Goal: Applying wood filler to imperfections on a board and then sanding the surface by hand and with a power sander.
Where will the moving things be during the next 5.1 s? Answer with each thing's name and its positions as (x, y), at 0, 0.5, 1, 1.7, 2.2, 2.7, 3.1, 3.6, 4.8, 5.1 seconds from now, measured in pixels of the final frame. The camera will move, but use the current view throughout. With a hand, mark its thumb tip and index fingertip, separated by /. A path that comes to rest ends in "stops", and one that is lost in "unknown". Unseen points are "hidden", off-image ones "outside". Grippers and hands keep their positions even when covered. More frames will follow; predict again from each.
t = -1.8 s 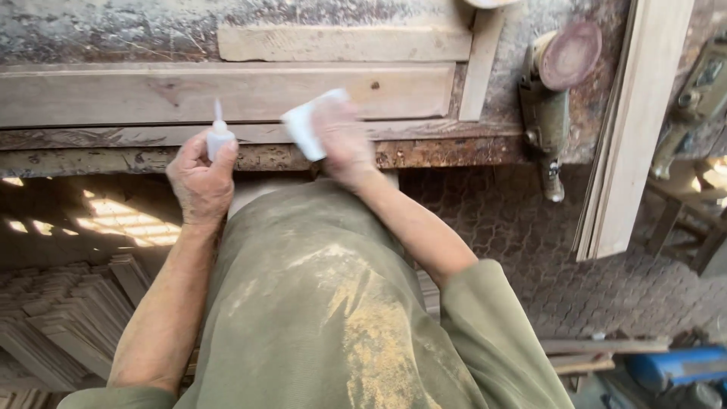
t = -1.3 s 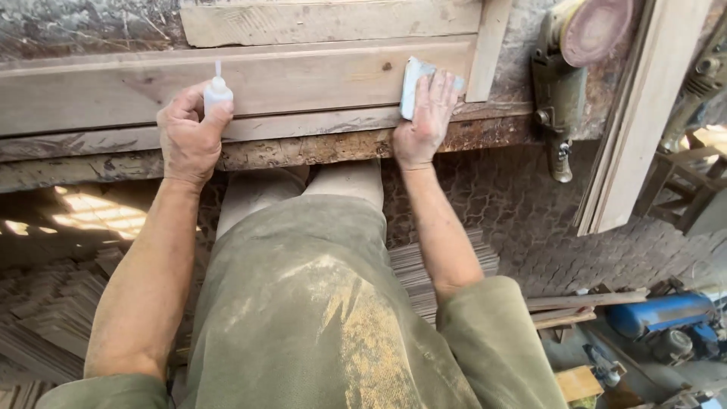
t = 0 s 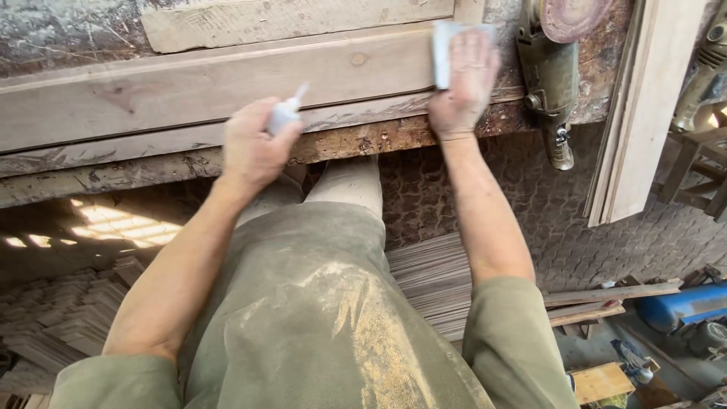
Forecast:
small white glue bottle with nozzle: (284, 115) (335, 96) (331, 98) (137, 156) (192, 116) (123, 143) (93, 139) (134, 151) (148, 213) (123, 238)
folded pale blue sandpaper: (459, 55) (465, 53) (465, 54) (255, 103) (353, 96) (349, 97) (361, 94) (355, 95) stops
left hand: (293, 116)/(283, 108) (343, 99)/(326, 110) (339, 102)/(327, 108) (149, 156)/(147, 161) (200, 115)/(192, 124) (132, 142)/(134, 152) (105, 138)/(103, 163) (143, 156)/(146, 168) (155, 216)/(158, 211) (131, 238)/(132, 232)
right hand: (443, 60)/(447, 34) (448, 62)/(460, 32) (449, 64)/(461, 33) (288, 120)/(241, 93) (353, 114)/(336, 85) (349, 115)/(330, 84) (348, 111)/(345, 79) (348, 114)/(335, 82) outside (300, 62)/(302, 56)

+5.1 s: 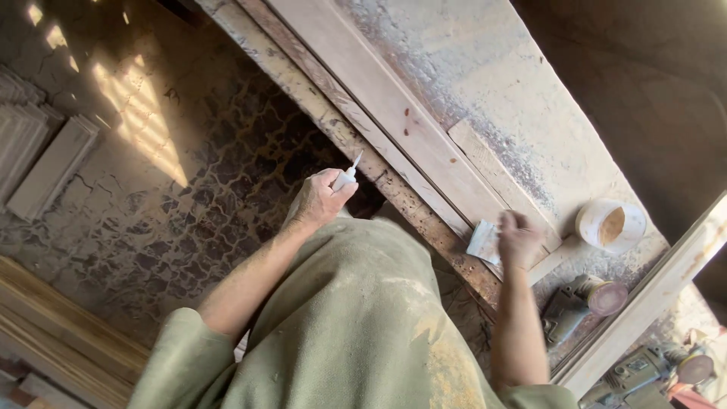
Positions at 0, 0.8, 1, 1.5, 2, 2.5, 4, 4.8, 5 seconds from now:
small white glue bottle with nozzle: (345, 180) (261, 176) (267, 164) (338, 138) (353, 77) (351, 60) (356, 64) (393, 128) (394, 127)
folded pale blue sandpaper: (487, 243) (487, 238) (483, 244) (481, 232) (390, 134) (374, 112) (375, 98) (498, 232) (498, 232)
left hand: (357, 187)/(347, 181) (271, 181)/(263, 174) (278, 171)/(269, 162) (348, 150)/(341, 136) (358, 83)/(360, 74) (353, 65)/(353, 63) (359, 73)/(361, 66) (394, 128)/(383, 127) (395, 128)/(385, 127)
right hand: (508, 215)/(509, 214) (454, 236)/(480, 222) (456, 248)/(485, 224) (466, 227)/(483, 211) (400, 143)/(398, 123) (368, 120)/(378, 100) (383, 105)/(385, 91) (486, 224)/(512, 219) (486, 222)/(511, 219)

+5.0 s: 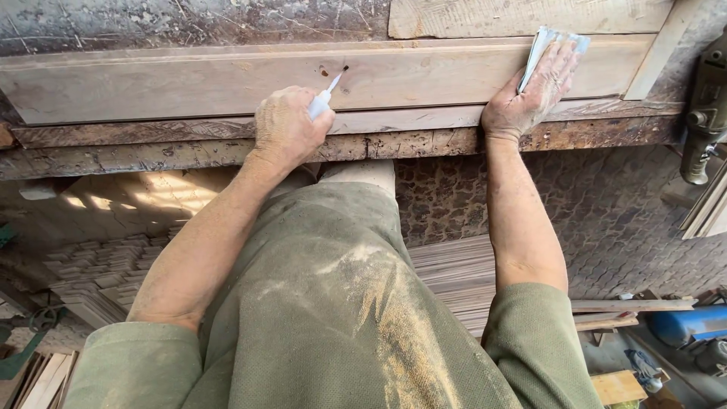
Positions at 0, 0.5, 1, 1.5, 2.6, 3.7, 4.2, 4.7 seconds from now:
small white glue bottle with nozzle: (320, 105) (320, 121) (397, 97) (375, 96) (529, 91) (56, 148) (32, 142) (49, 152)
folded pale blue sandpaper: (550, 57) (550, 57) (545, 64) (525, 63) (636, 59) (280, 48) (279, 53) (278, 56)
left hand: (322, 107)/(313, 115) (324, 125)/(310, 134) (397, 98)/(388, 106) (386, 101)/(373, 94) (531, 104)/(513, 107) (65, 146)/(74, 161) (32, 143)/(54, 149) (48, 152)/(74, 160)
right hand: (523, 69)/(556, 40) (521, 68)/(554, 41) (517, 73)/(552, 47) (511, 68)/(541, 45) (630, 71)/(666, 38) (261, 87)/(229, 41) stops

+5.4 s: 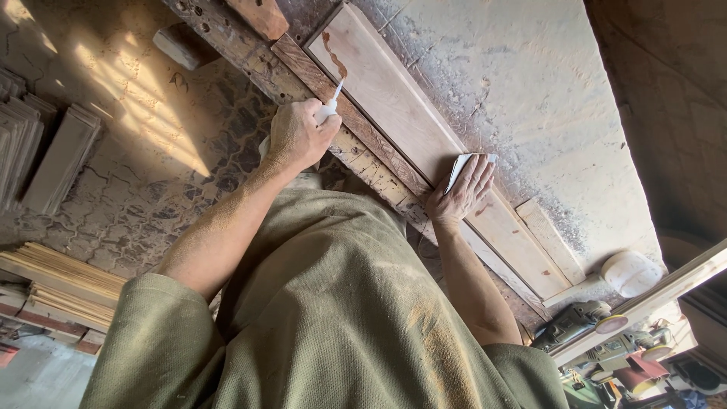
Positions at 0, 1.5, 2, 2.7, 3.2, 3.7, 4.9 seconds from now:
small white glue bottle with nozzle: (327, 110) (374, 169) (440, 193) (334, 185) (218, 158) (232, 150) (246, 155)
folded pale blue sandpaper: (468, 170) (451, 193) (457, 193) (457, 193) (457, 193) (457, 193) (388, 124)
white plastic tub of sawdust filler: (632, 274) (632, 274) (626, 279) (518, 157) (513, 164) stops
left hand: (335, 115)/(322, 123) (382, 173)/(361, 171) (447, 201)/(433, 199) (345, 193)/(330, 195) (231, 162)/(216, 174) (244, 156)/(229, 164) (258, 160)/(246, 174)
right hand: (448, 174)/(475, 154) (439, 228)/(471, 200) (604, 277)/(607, 288) (516, 157)/(509, 161) (522, 157)/(519, 156) (397, 135)/(410, 107) (370, 129)/(362, 103)

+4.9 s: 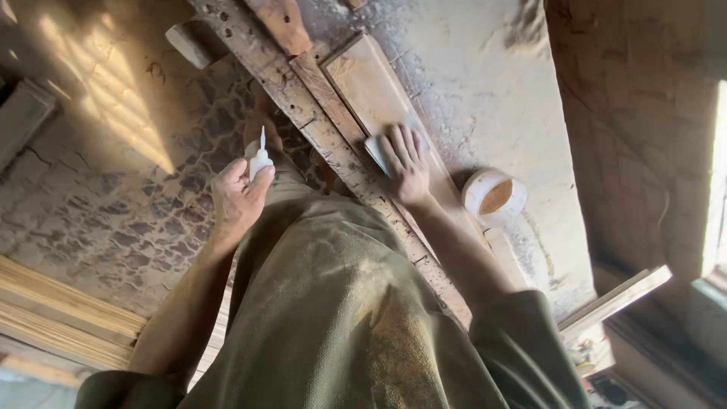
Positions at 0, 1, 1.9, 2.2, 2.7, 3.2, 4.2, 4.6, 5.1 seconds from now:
small white glue bottle with nozzle: (260, 165) (267, 134) (368, 23) (373, 17) (373, 27) (302, 88) (331, 113) (334, 118) (336, 119)
folded pale blue sandpaper: (394, 149) (359, 95) (378, 128) (365, 112) (400, 165) (368, 83) (424, 158) stops
left hand: (271, 171)/(258, 183) (280, 137)/(272, 140) (374, 22)/(368, 20) (383, 28)/(358, 30) (382, 39)/(359, 42) (313, 95)/(295, 104) (337, 121)/(328, 127) (343, 125)/(330, 129) (344, 129)/(333, 129)
right hand: (379, 152)/(376, 128) (346, 117)/(340, 83) (364, 136)/(358, 110) (351, 124)/(343, 95) (385, 174)/(379, 152) (362, 98)/(357, 71) (406, 174)/(417, 145) stops

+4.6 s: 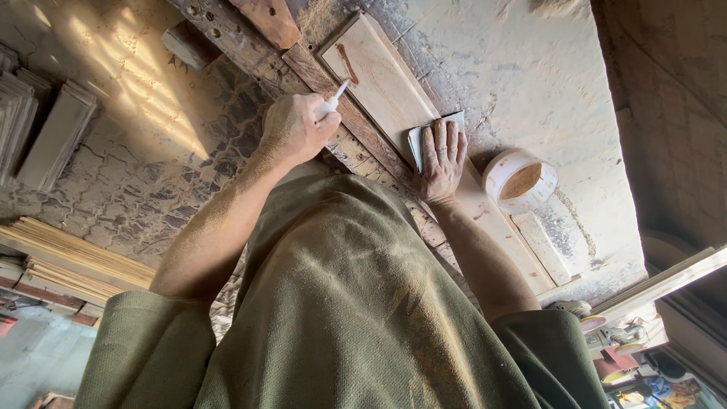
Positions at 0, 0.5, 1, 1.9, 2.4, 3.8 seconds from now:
small white glue bottle with nozzle: (326, 108) (328, 110) (323, 95) (314, 89) (208, 63) (532, 186)
folded pale blue sandpaper: (435, 140) (435, 141) (435, 140) (434, 140) (317, 57) (367, 292)
left hand: (335, 116)/(323, 120) (336, 120)/(327, 119) (330, 104)/(324, 105) (323, 95)/(312, 103) (218, 77)/(206, 70) (525, 195)/(540, 183)
right hand: (411, 158)/(426, 128) (412, 159)/(426, 129) (412, 159)/(425, 129) (419, 155)/(429, 126) (309, 85)/(319, 48) (362, 297)/(362, 291)

